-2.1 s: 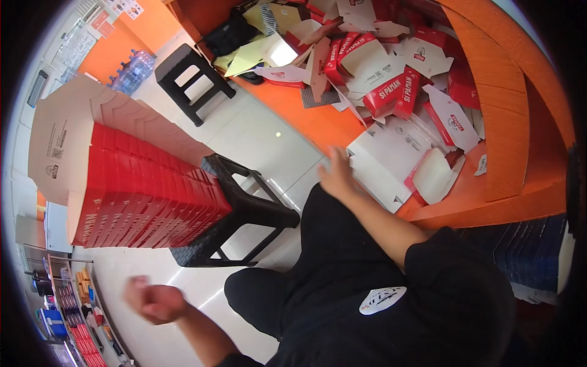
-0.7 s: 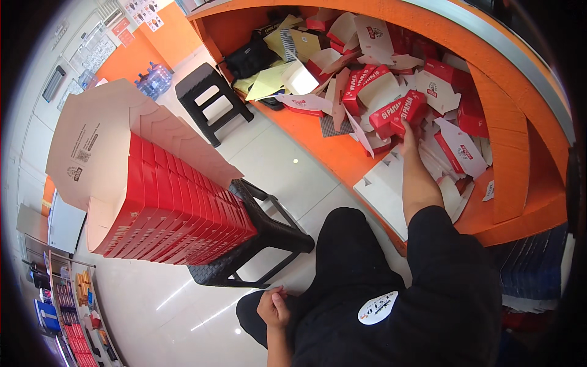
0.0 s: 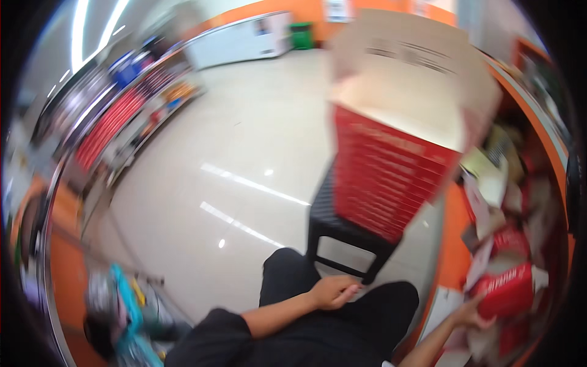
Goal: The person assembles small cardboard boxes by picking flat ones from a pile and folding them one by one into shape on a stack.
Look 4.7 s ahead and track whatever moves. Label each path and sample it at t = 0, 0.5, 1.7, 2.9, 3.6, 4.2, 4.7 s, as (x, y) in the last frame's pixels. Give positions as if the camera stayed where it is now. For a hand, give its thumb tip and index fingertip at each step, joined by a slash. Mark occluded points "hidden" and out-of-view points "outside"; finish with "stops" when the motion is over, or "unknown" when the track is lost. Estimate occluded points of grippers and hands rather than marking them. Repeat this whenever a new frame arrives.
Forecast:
red Si Paman cardboard box: (504, 290) (460, 276) (353, 301) (478, 275) (395, 59) (379, 82) (378, 109)
left hand: (354, 288)/(358, 288) (382, 326)/(397, 257) (311, 330)/(329, 270) (304, 194)/(309, 172) (330, 94)/(323, 97) (335, 93)/(329, 99) (328, 105)/(324, 103)
right hand: (486, 289)/(496, 315) (429, 283)/(481, 277) (394, 347)/(419, 300) (447, 341)/(459, 321) (430, 96)/(425, 73) (408, 108)/(384, 78) (354, 102)/(337, 89)

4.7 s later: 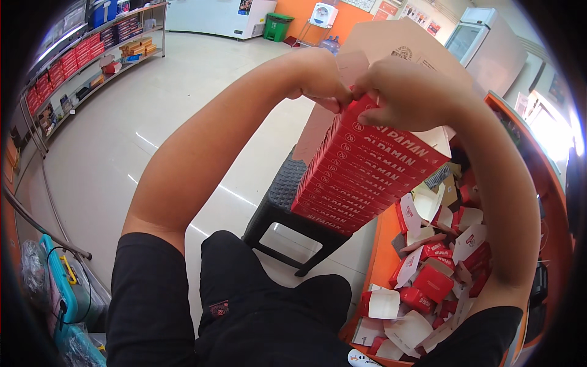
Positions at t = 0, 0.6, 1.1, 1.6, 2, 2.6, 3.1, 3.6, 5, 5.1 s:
red Si Paman cardboard box: (381, 304) (381, 304) (381, 304) (381, 304) (386, 313) (439, 262) (505, 144) (409, 95) (408, 121) (410, 121)
left hand: (343, 103)/(336, 100) (358, 101)/(346, 97) (349, 87)/(342, 88) (291, 153)/(289, 144) (277, 182)/(276, 175) (282, 195)/(286, 181) (358, 88)/(340, 86) (352, 89)/(341, 87) (361, 92)/(349, 89) (361, 94)/(350, 91)
right hand: (379, 111)/(365, 95) (371, 82)/(363, 84) (401, 63)/(388, 51) (403, 231)/(406, 226) (359, 309)/(371, 303) (390, 276)/(400, 268) (476, 163)/(474, 152) (457, 142)/(443, 139) (380, 105)/(373, 94) (384, 89)/(377, 89)

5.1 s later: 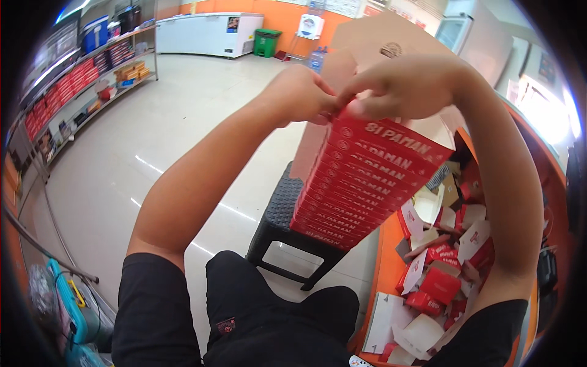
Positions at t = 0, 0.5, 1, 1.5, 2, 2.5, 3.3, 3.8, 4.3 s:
red Si Paman cardboard box: (394, 128) (397, 119) (400, 116) (404, 123) (388, 125) (389, 121) (386, 116) stops
left hand: (341, 109)/(331, 107) (341, 113)/(333, 109) (343, 105)/(331, 104) (349, 100)/(335, 103) (339, 95)/(329, 101) (344, 82)/(335, 80) (261, 187)/(260, 183) (260, 197)/(262, 192) (271, 197)/(282, 189)
right hand: (360, 102)/(355, 103) (368, 86)/(354, 87) (372, 81)/(357, 89) (368, 70)/(351, 70) (376, 77)/(366, 71) (442, 133)/(435, 128) (389, 289)/(394, 286) (412, 307)/(415, 306) (333, 253)/(362, 233)

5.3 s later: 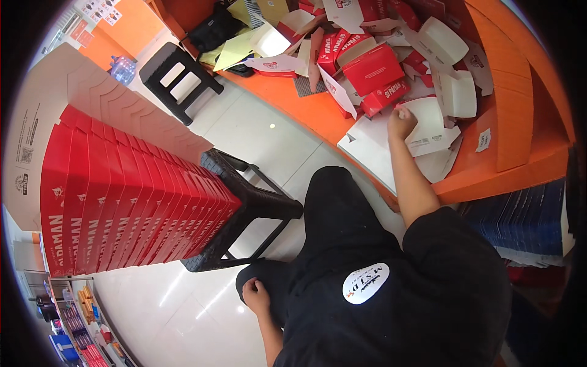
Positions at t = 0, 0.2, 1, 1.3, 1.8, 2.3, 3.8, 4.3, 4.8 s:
red Si Paman cardboard box: (425, 124) (426, 116) (265, 254) (271, 275) (280, 289) hidden (32, 269) (35, 248) (37, 213)
left hand: (256, 284)/(255, 282) (257, 281)/(256, 279) (309, 285)/(225, 246) (315, 293)/(222, 257) (305, 301)/(209, 294) (42, 251)/(49, 244) (52, 244)/(59, 242) (51, 255)/(57, 252) (51, 229)/(55, 231)
right hand: (388, 110)/(393, 106) (390, 87)/(390, 84) (303, 236)/(301, 239) (290, 241)/(283, 241) (279, 237)/(263, 230) unknown

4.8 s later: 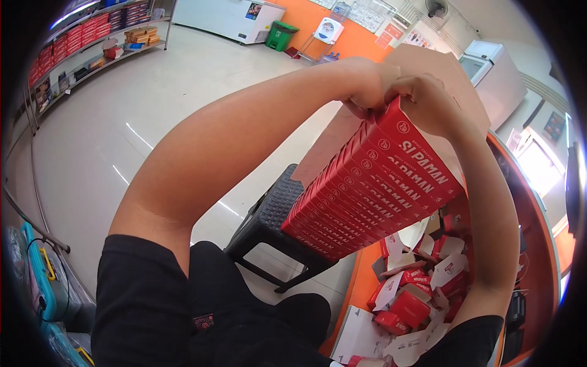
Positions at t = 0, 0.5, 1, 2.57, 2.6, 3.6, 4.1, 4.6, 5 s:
red Si Paman cardboard box: (410, 307) (410, 307) (410, 307) (410, 301) (406, 300) (515, 259) (445, 105) (431, 121) (428, 129)
left hand: (383, 118)/(369, 111) (362, 90)/(354, 98) (227, 255)/(227, 246) (310, 295)/(314, 282) (322, 298)/(327, 281) (409, 122)/(395, 108) (389, 100)/(372, 99) (393, 100)/(378, 103) (394, 102)/(381, 107)
right hand: (396, 102)/(392, 100) (466, 118)/(463, 92) (378, 313)/(385, 318) (389, 305)/(413, 303) (383, 306)/(408, 303) (487, 284)/(500, 274) (473, 141)/(462, 127) (447, 152)/(444, 141) (426, 112)/(417, 94)

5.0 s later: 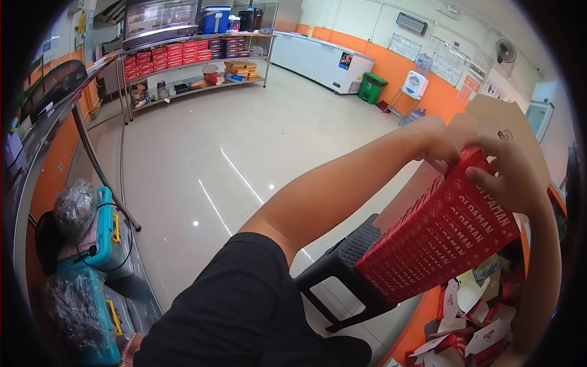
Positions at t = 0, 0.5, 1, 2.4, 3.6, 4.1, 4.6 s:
red Si Paman cardboard box: outside outside outside outside outside outside (461, 345)
left hand: (459, 163)/(450, 167) (452, 169)/(444, 171) (460, 172)/(452, 164) (463, 138)/(464, 156) (271, 285)/(274, 283) (279, 290)/(282, 290) (381, 240)/(386, 239)
right hand: (477, 169)/(473, 154) (478, 176)/(471, 158) (474, 154)/(467, 153) (525, 227)/(513, 217) outside outside (478, 359)/(489, 352)

